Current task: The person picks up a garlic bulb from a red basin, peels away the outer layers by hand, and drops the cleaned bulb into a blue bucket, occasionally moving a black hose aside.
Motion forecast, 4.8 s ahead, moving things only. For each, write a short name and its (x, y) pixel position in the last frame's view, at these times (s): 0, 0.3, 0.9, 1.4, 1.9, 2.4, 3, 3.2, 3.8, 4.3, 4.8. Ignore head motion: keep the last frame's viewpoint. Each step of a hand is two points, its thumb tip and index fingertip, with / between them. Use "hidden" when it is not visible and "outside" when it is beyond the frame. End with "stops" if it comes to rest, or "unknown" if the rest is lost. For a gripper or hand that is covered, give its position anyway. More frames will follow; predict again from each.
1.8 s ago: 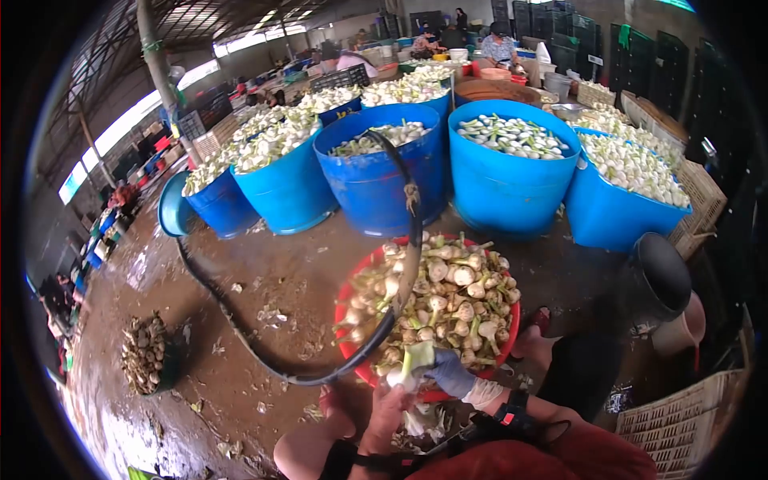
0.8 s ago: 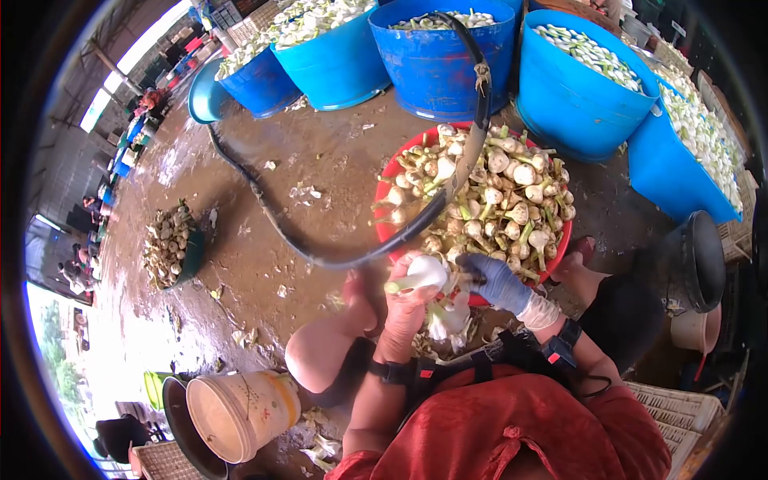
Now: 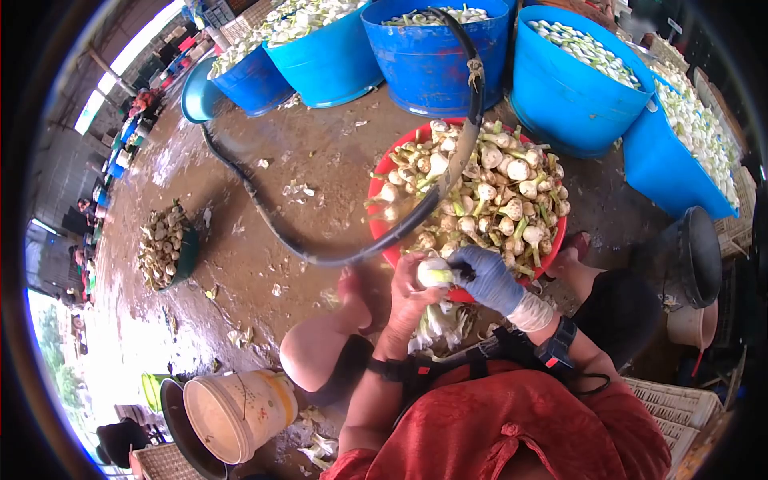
garlic bulb with green stalk: (433, 272) (441, 282) (405, 285) (430, 282) (584, 47) hidden hidden hidden hidden hidden hidden
small peeling knife: (457, 270) (467, 264) hidden hidden hidden hidden (442, 243) (453, 257) hidden hidden hidden
left hand: (445, 287)/(430, 257) (442, 295)/(439, 265) (385, 275)/(395, 268) (413, 270)/(428, 263) (410, 267)/(422, 265) (429, 265)/(437, 263) (432, 263)/(419, 239) (446, 278)/(427, 241) (434, 270)/(421, 245) (430, 271)/(414, 249) (428, 273)/(410, 251)
right hand: (454, 270)/(456, 265) (460, 262)/(462, 259) (456, 293)/(460, 290) (424, 298)/(426, 267) (593, 87)/(579, 81) (487, 202)/(476, 193) (436, 270)/(437, 229) (436, 269)/(432, 251) (440, 255)/(432, 244) (440, 252)/(433, 248) (440, 260)/(435, 258)

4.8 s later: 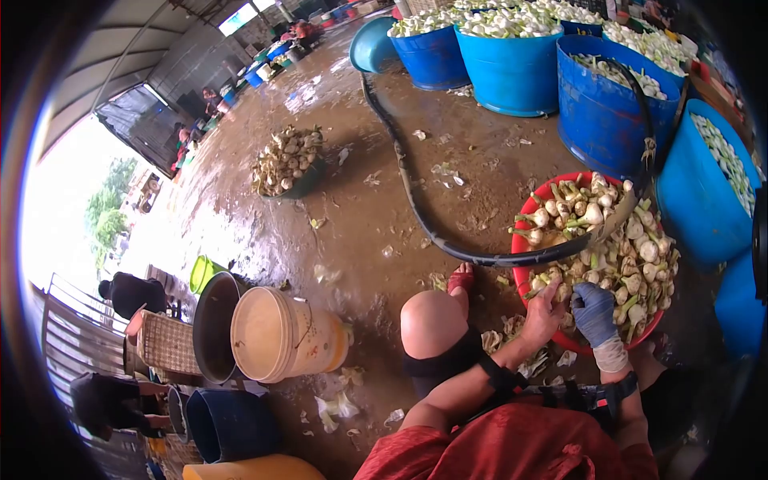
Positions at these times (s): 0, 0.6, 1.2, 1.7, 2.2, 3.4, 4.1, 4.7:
garlic bulb with green stalk: (562, 292) (567, 287) (568, 310) (568, 314) (557, 309) hidden hidden hidden
garlic bulb with green stalk: hidden hidden hidden hidden hidden (598, 313) (596, 331) (580, 310)
left hand: (563, 302)/(557, 276) (559, 284)/(566, 275) (581, 313)/(572, 308) (577, 311)/(576, 309) (555, 300)/(576, 289) (559, 287)/(562, 291) (575, 316)/(571, 318) (583, 322)/(583, 304)
right hand: (580, 296)/(578, 292) (575, 319)/(576, 319) (574, 317)/(574, 314) (578, 318)/(575, 313) (637, 302)/(628, 292) (603, 323)/(610, 313) (591, 341)/(603, 324) (589, 323)/(591, 323)

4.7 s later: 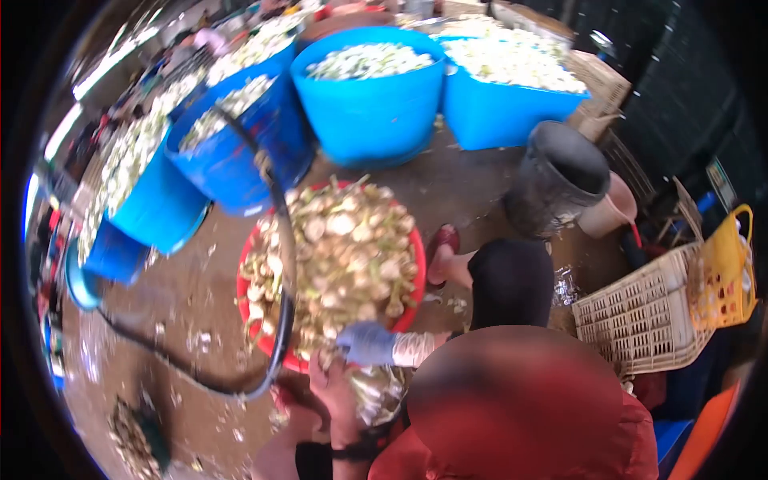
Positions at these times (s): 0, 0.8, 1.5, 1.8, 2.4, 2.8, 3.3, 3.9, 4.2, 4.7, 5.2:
garlic bulb with green stalk: (329, 354) (330, 355) (328, 362) (341, 364) (332, 362) (329, 374) (305, 376) (330, 355) (179, 106) hidden hidden
garlic bulb with green stalk: hidden hidden hidden hidden hidden hidden hidden hidden hidden (350, 268) (321, 344)
small peeling knife: hidden hidden (347, 358) hidden hidden hidden hidden hidden (251, 156) (295, 262) (338, 337)
left hand: (338, 360)/(324, 349) (321, 359)/(321, 344) (329, 361)/(324, 351) (347, 365)/(334, 357) (342, 361)/(333, 353) (316, 375)/(317, 353) (293, 379)/(296, 361) (304, 357)/(316, 353) (308, 356)/(315, 352) (321, 351)/(327, 348) (333, 349)/(316, 337)
right hand: (344, 352)/(348, 348) (376, 341)/(379, 335) (342, 364)/(347, 356) (350, 357)/(351, 357) (344, 363)/(338, 361) (344, 341)/(327, 339) (370, 379)/(363, 367) (347, 356)/(353, 367) (239, 149)/(236, 160) (354, 274)/(344, 259) (327, 327)/(333, 341)

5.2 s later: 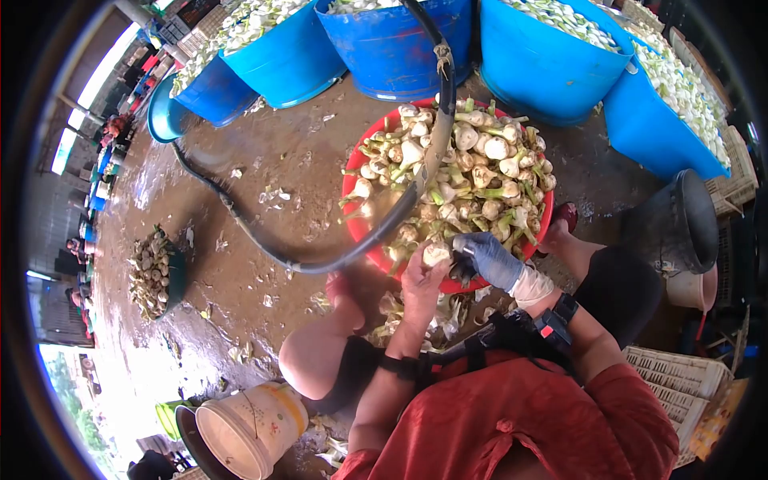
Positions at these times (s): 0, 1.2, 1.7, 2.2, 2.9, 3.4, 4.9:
garlic bulb with green stalk: (437, 254) (441, 268) (437, 267) (422, 268) (430, 277) (440, 282) (484, 68)
small peeling knife: (461, 256) (463, 253) (458, 263) (455, 271) (451, 281) (457, 273) hidden
left hand: (445, 264)/(431, 244) (450, 272)/(441, 257) (446, 274)/(434, 258) (402, 269)/(424, 253) (443, 278)/(439, 275) (432, 270)/(441, 271) (429, 262)/(434, 263)
right hand: (457, 240)/(452, 257) (460, 252)/(460, 249) (456, 261)/(457, 259) (457, 286)/(462, 283) (444, 283)/(442, 272) (452, 274)/(450, 274) (486, 64)/(481, 77)

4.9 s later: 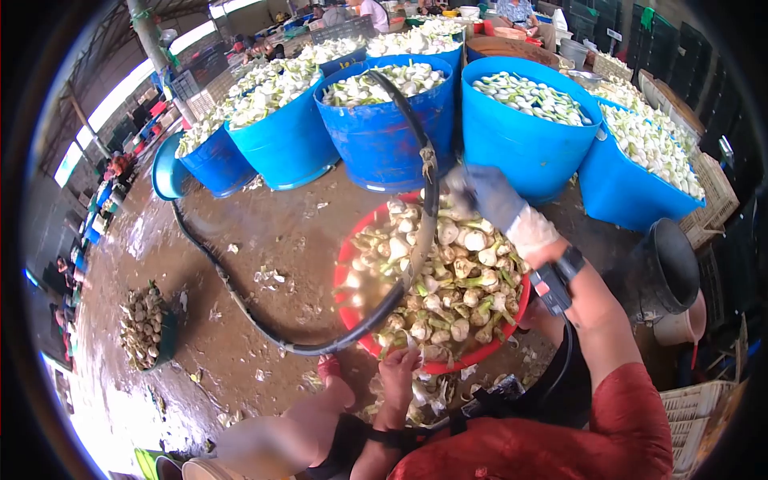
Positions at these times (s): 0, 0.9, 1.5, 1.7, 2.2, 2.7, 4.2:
long black hose: (408, 276) (423, 258) (405, 232) (369, 241) (316, 286) (210, 327) (388, 210)
dark grey bucket: (659, 268) (658, 269) (617, 235) (582, 213) stops
left hand: (414, 348)/(419, 349) (433, 201)/(418, 201) (425, 163)/(415, 158) (387, 160)/(379, 150) (363, 199)/(350, 180) (227, 262)/(218, 219) (429, 159)/(421, 129)
right hand: (459, 179)/(455, 190) (677, 282)/(671, 278) (626, 287)/(630, 279) (600, 249)/(606, 240) (476, 127)/(466, 152) (405, 69)/(398, 71) (462, 229)/(449, 213)

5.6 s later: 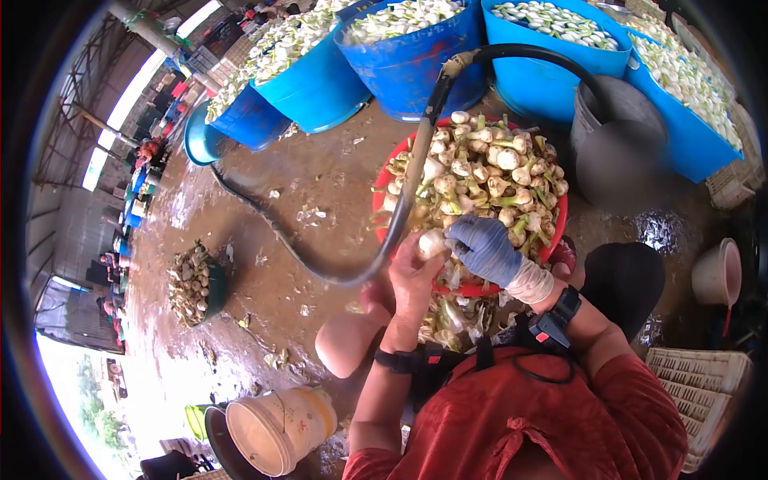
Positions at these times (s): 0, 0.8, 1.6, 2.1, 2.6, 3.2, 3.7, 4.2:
garlic bulb with green stalk: (432, 245) (437, 253) (429, 256) (433, 267) (451, 286) (434, 275) (432, 274) (443, 282)
small peeling knife: (456, 245) (469, 240) (462, 254) (458, 263) hidden hidden (464, 269) (461, 272)
left hand: (441, 254)/(428, 232) (442, 260)/(432, 242) (412, 254)/(428, 242) (428, 258)/(434, 247) (457, 293)/(452, 263) (438, 276)/(439, 258) (437, 282)/(434, 261) (446, 287)/(449, 270)
right hand: (455, 240)/(453, 232) (459, 241)/(460, 237) (467, 277)/(470, 273) (451, 274)/(446, 264) (451, 290)/(445, 286) (460, 271)/(455, 259) (459, 278)/(452, 264) (458, 264)/(454, 263)

